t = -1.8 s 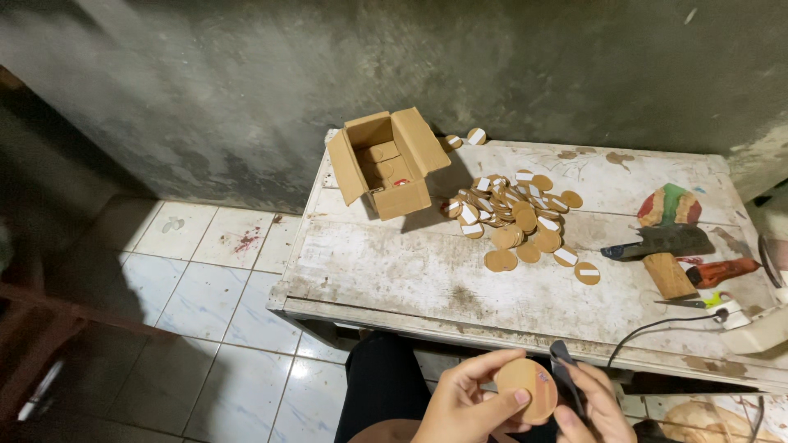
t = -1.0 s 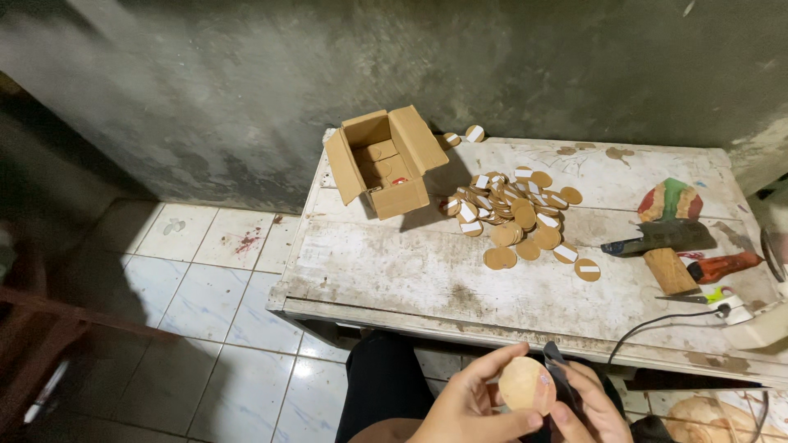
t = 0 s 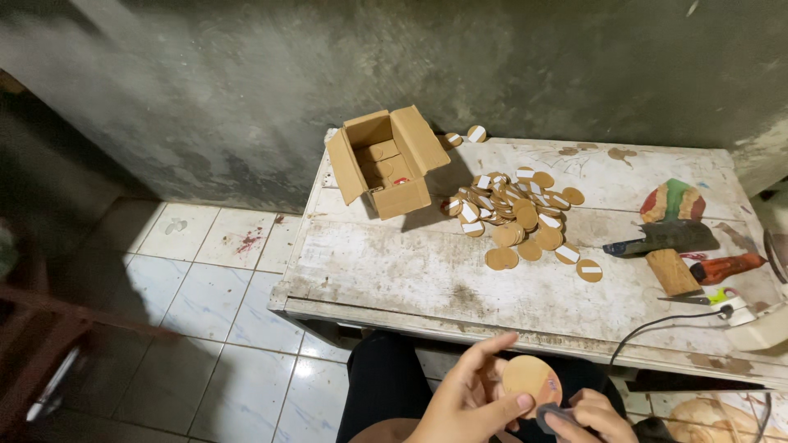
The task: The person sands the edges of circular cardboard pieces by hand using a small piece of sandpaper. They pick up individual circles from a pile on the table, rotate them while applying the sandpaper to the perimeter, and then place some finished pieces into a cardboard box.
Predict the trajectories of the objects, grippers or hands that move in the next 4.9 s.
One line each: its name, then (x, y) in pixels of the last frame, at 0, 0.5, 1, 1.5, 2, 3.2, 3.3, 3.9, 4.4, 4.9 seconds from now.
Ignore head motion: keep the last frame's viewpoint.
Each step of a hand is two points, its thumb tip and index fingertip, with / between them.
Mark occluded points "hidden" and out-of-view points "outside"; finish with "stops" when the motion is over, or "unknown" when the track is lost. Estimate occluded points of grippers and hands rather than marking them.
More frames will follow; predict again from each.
brown cardboard disc: (531, 386) (534, 396) (542, 417) (537, 411) (532, 415) (513, 385) (511, 387) (494, 397) (477, 392) (474, 393)
small dark sandpaper piece: (553, 418) (549, 431) (577, 377) (591, 406) (565, 428) (546, 408) (555, 381) (549, 375) (500, 425) (526, 400)
left hand: (528, 401)/(515, 337) (529, 405)/(533, 359) (531, 428)/(542, 384) (528, 419)/(529, 365) (528, 418)/(533, 382) (513, 384)/(517, 354) (511, 386)/(515, 358) (496, 393)/(489, 362) (482, 395)/(469, 364) (480, 394)/(474, 359)
right hand: (547, 418)/(555, 430) (549, 428)/(560, 427) (594, 390)/(583, 379) (587, 439)/(592, 407) (564, 439)/(563, 426) (555, 415)/(545, 403) (564, 396)/(551, 384) (558, 386)/(552, 377) (496, 435)/(499, 422) (533, 413)/(527, 395)

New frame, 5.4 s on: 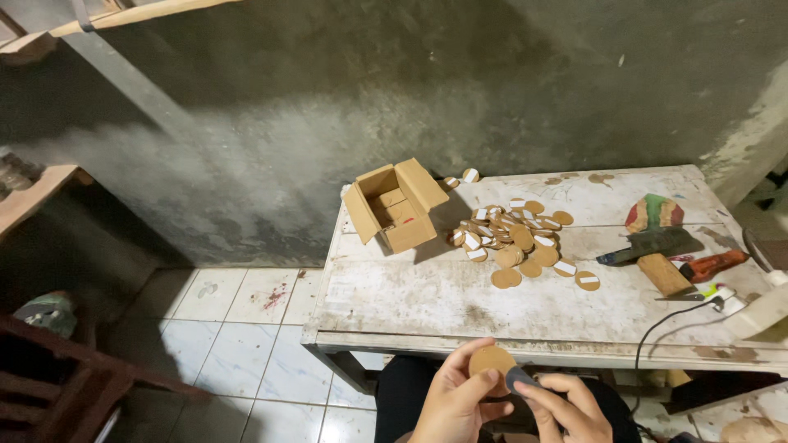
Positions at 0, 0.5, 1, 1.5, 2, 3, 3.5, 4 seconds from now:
brown cardboard disc: (492, 370) (491, 381) (502, 385) (510, 392) (528, 382) (505, 369) (506, 361) (504, 362)
small dark sandpaper piece: (520, 380) (535, 380) (538, 388) (560, 381) (558, 361) (543, 360) (557, 354) (557, 356)
left hand: (498, 371)/(491, 343) (495, 379)/(484, 362) (509, 384)/(502, 371) (514, 388)/(501, 381) (530, 378)/(531, 367) (508, 364)/(510, 360) (507, 354)/(512, 350) (507, 355)/(512, 350)
right hand: (532, 390)/(515, 382) (549, 390)/(534, 386) (548, 397)/(534, 389) (571, 392)/(560, 385) (574, 373)/(558, 366) (554, 371)/(540, 363) (563, 362)/(556, 358) (567, 368)/(557, 361)

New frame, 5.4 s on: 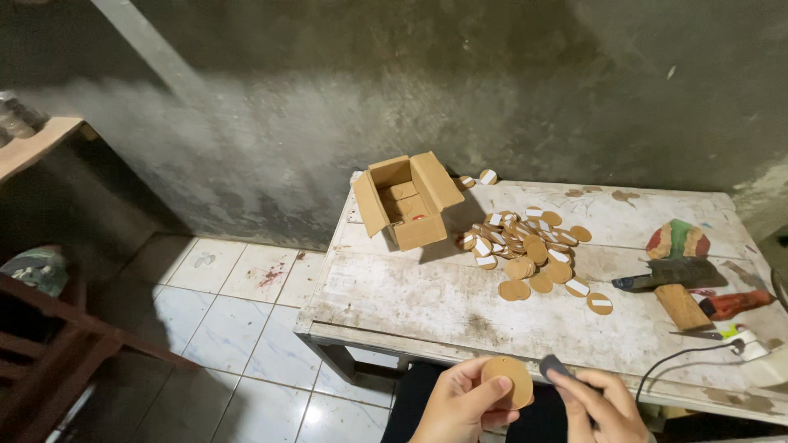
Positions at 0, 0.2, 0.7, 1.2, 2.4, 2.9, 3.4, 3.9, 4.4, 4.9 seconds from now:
brown cardboard disc: (506, 384) (505, 378) (496, 374) (511, 380) (507, 396) (485, 399) (496, 387) (489, 383) (493, 381) (498, 377)
small dark sandpaper piece: (553, 368) (543, 384) (567, 368) (554, 381) (553, 397) (529, 400) (537, 395) (530, 387) (531, 386) (525, 396)
left hand: (511, 376)/(518, 369) (510, 374)/(515, 368) (501, 372)/(506, 361) (517, 375)/(523, 373) (513, 393)/(521, 388) (490, 395)/(497, 392) (501, 383)/(509, 374) (495, 379)/(497, 380) (497, 381)/(472, 354) (502, 374)/(485, 355)
right hand: (565, 379)/(551, 370) (558, 397)/(542, 385) (572, 383)/(566, 373) (570, 406)/(550, 389) (569, 422)/(561, 404) (545, 425)/(527, 406) (548, 419)/(533, 398) (540, 406)/(528, 390) (543, 402)/(531, 386) (538, 420)/(521, 401)

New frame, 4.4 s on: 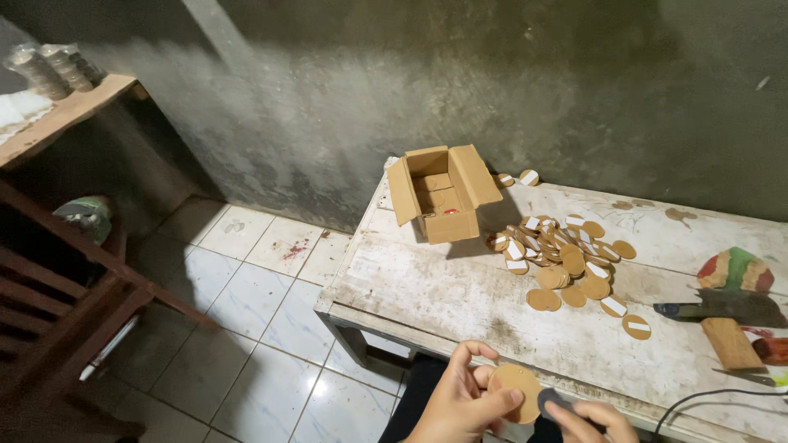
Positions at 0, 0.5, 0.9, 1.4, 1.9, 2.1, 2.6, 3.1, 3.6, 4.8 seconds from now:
brown cardboard disc: (515, 393) (520, 389) (530, 394) (538, 401) (529, 396) (544, 403) (546, 374) (572, 357) (558, 352) (550, 363)
small dark sandpaper piece: (553, 402) (544, 411) (580, 398) (569, 400) (557, 400) (574, 389) (581, 391) (612, 356) (598, 347) (581, 356)
left hand: (519, 394)/(495, 362) (525, 387)/(508, 364) (532, 395)/(526, 368) (543, 402)/(543, 376) (534, 393)/(517, 369) (547, 402)/(534, 380) (550, 367)/(543, 350) (574, 349)/(565, 334) (561, 345)/(556, 329) (550, 354)/(542, 341)
right hand: (563, 421)/(552, 403) (555, 439)/(540, 416) (582, 429)/(577, 406) (577, 424)/(564, 405) (569, 424)/(553, 408) (582, 406)/(567, 394) (590, 414)/(573, 398) (620, 375)/(606, 362) (602, 367)/(593, 353) (590, 371)/(576, 360)

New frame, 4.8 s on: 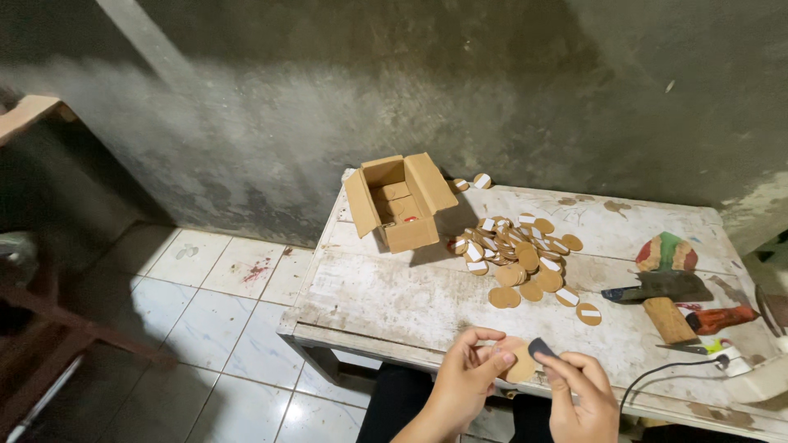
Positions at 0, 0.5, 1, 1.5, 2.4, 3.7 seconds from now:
brown cardboard disc: (513, 361) (513, 362) (517, 368) (529, 382) (518, 372) (514, 362)
left hand: (513, 352)/(504, 340) (512, 354)/(507, 342) (516, 359)/(511, 348) (525, 368)/(525, 356) (514, 359)/(517, 349) (510, 351)/(507, 340)
right hand: (550, 365)/(537, 355) (551, 370)/(536, 359) (559, 372)/(550, 365) (562, 368)/(551, 356) (554, 360)/(537, 352) (562, 366)/(548, 358)

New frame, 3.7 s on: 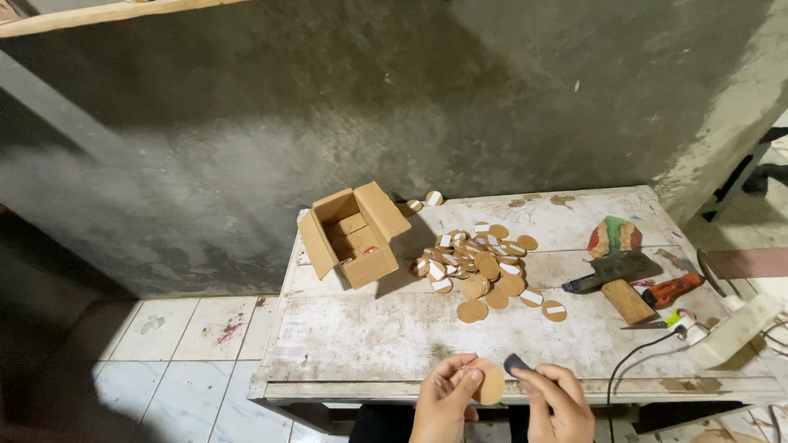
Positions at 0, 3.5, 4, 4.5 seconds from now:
small dark sandpaper piece: (516, 365) hidden hidden (548, 416)
brown cardboard disc: (473, 288) (458, 294) (435, 354) (376, 421)
left hand: (478, 371)/(475, 360) (460, 293)/(454, 286) (445, 352)/(434, 350) (379, 421)/(373, 426)

